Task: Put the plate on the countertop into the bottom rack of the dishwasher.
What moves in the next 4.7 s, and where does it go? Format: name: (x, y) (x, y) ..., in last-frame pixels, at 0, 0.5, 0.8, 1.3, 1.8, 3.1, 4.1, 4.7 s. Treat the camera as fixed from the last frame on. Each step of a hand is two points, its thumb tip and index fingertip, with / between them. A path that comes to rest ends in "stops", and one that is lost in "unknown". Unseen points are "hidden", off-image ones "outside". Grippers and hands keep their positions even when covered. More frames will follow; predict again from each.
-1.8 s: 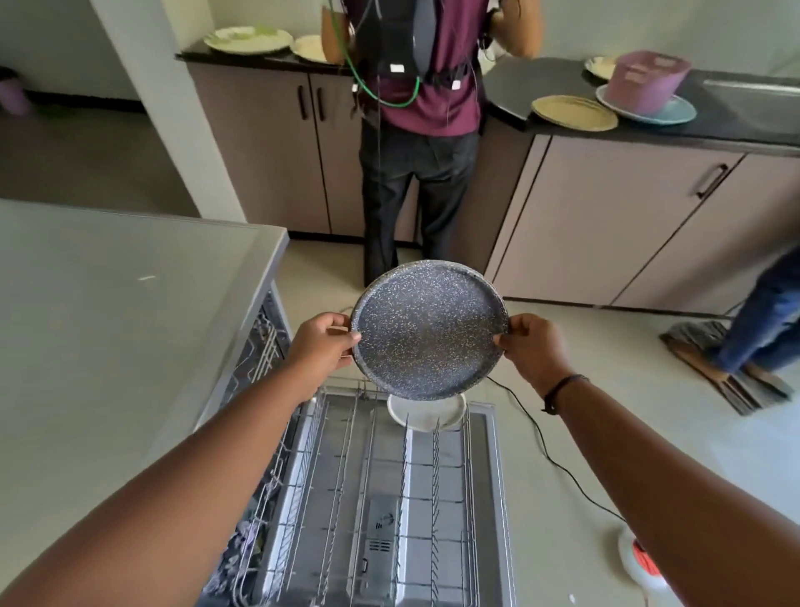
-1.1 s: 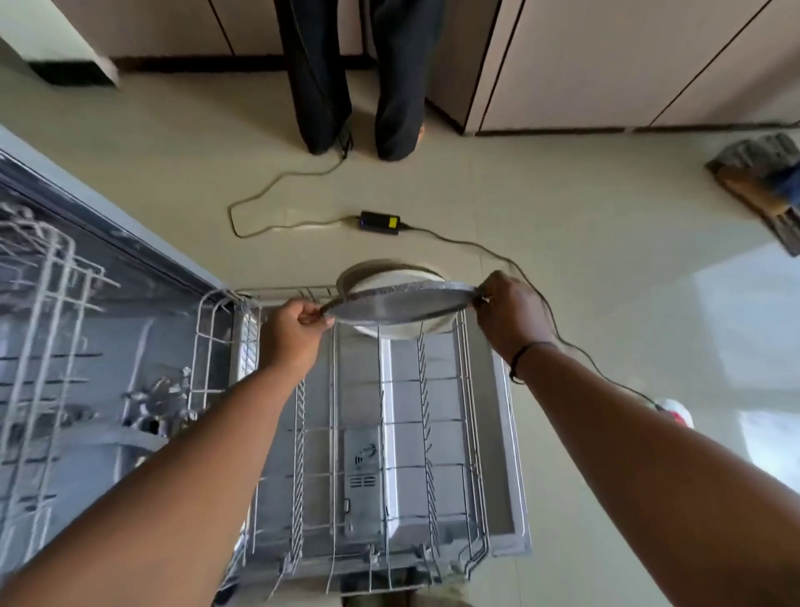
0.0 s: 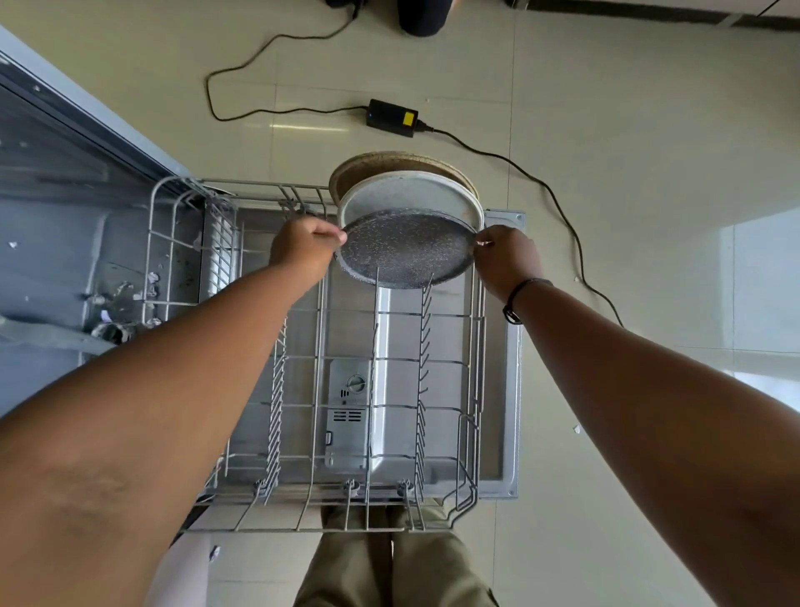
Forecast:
left hand: (343, 236)/(340, 235) (360, 335)/(361, 334) (183, 580)/(164, 493) unknown
right hand: (483, 246)/(471, 241) (444, 337)/(455, 284) (331, 513)/(360, 390) unknown

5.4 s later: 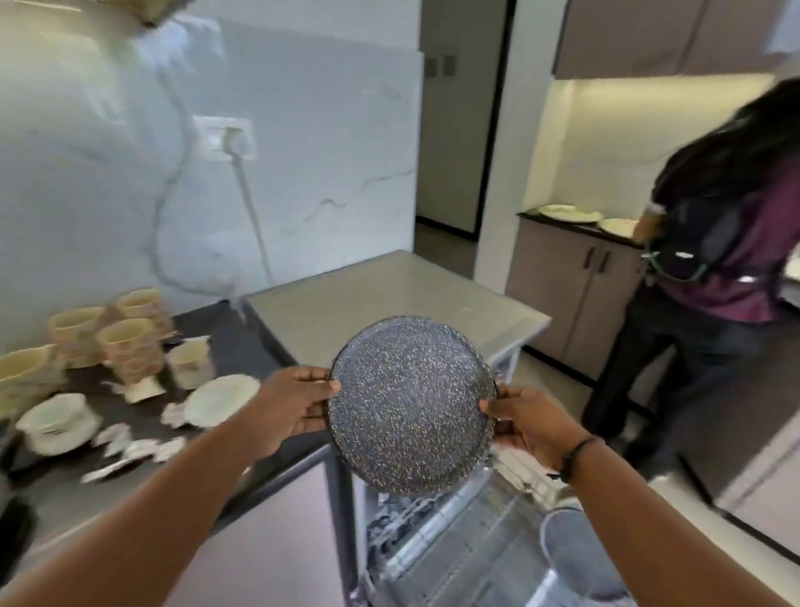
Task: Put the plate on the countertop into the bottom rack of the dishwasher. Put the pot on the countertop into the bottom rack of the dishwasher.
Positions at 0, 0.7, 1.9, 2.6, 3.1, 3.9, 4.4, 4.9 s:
gray speckled plate: (411, 405) (652, 456) (593, 547) (584, 552) stops
left hand: (340, 390)/(340, 383) (592, 423)/(582, 414) (563, 512)/(561, 508) (550, 518)/(532, 508) (539, 500)/(517, 478) outside outside outside
right hand: (479, 409)/(475, 405) (717, 505)/(748, 511) (647, 583)/(643, 591) (629, 581)/(637, 576) (581, 545)/(591, 524) (271, 585)/(280, 507) outside outside

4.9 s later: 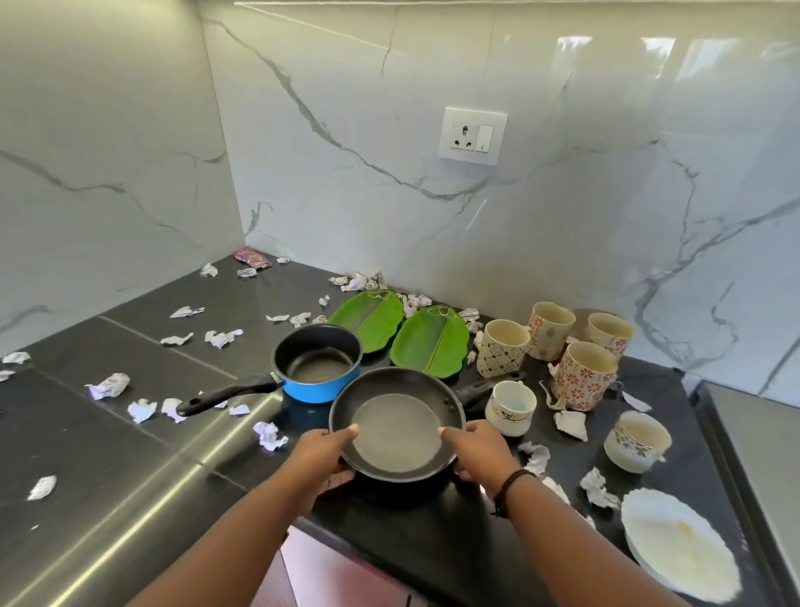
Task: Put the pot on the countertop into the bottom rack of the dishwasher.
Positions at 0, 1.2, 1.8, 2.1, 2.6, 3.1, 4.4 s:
blue frying pan: (396, 424) (417, 405) outside hidden hidden outside outside
left hand: (357, 430)/(350, 439) (362, 436)/(367, 432) (658, 589)/(681, 574) outside unknown
right hand: (438, 429)/(450, 439) (496, 420)/(488, 425) outside unknown

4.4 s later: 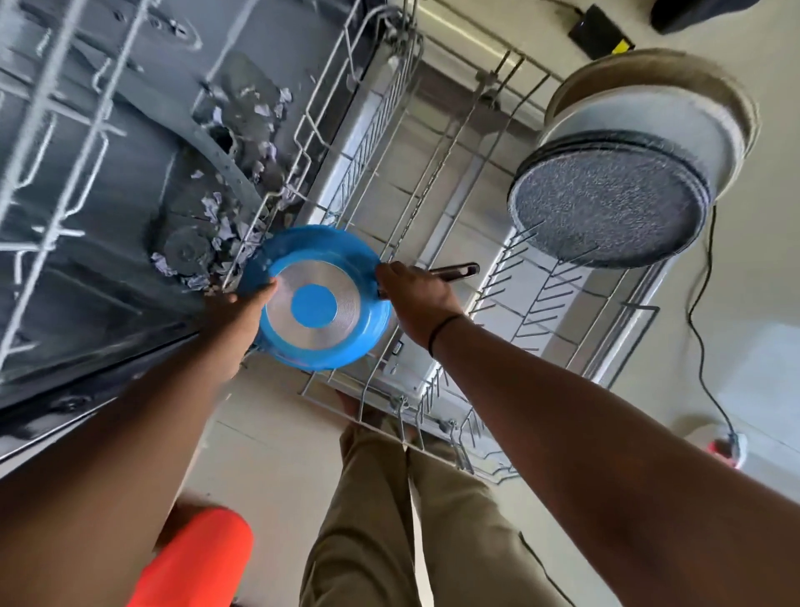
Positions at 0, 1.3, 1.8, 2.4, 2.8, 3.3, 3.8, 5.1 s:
left hand: (273, 273)/(270, 293) (353, 418)/(289, 356) outside unknown
right hand: (394, 290)/(378, 271) (473, 365)/(464, 313) outside unknown

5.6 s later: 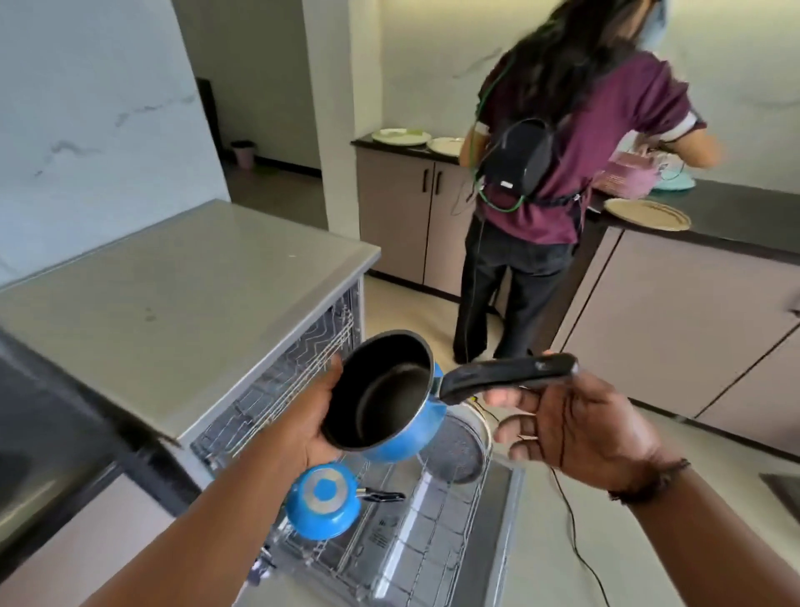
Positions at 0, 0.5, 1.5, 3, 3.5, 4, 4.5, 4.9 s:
blue saucepan: (384, 397) (439, 374) (448, 379) (420, 529) (419, 531) (414, 535) (411, 532) (398, 518)
left hand: (343, 356)/(382, 384) (413, 332)/(401, 363) (379, 325)/(379, 331) (353, 532)/(355, 545) (353, 538)/(355, 551) (356, 543)/(357, 554) (367, 542)/(364, 555) (355, 529)/(350, 528)
right hand: (548, 364)/(483, 379) (483, 331)/(480, 313) (491, 367)/(474, 392) (427, 514)/(428, 519) (423, 514)/(427, 521) (422, 521)/(426, 527) (424, 520)/(439, 523) (407, 519)/(419, 495)

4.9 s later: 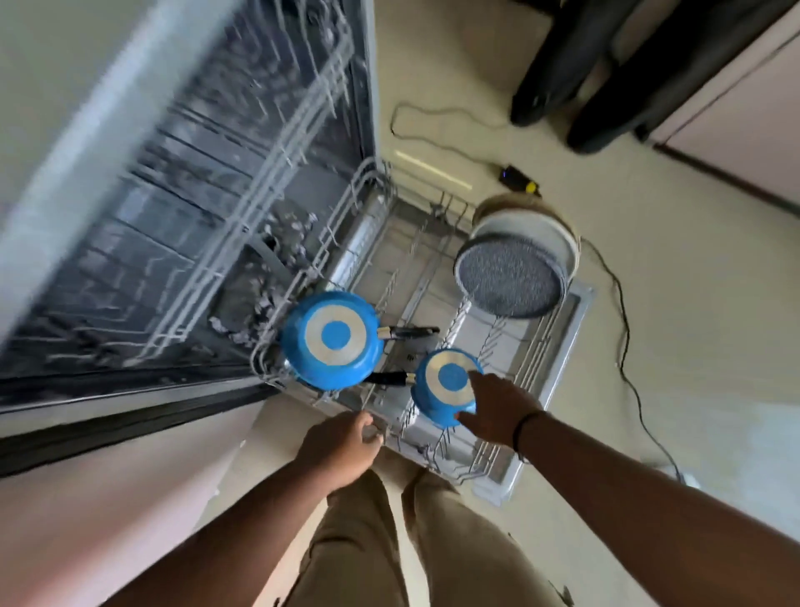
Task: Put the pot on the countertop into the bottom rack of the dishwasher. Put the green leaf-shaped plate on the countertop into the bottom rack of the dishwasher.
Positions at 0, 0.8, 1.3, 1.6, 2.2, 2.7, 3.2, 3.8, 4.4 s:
right hand: (455, 412)/(471, 370) outside unknown

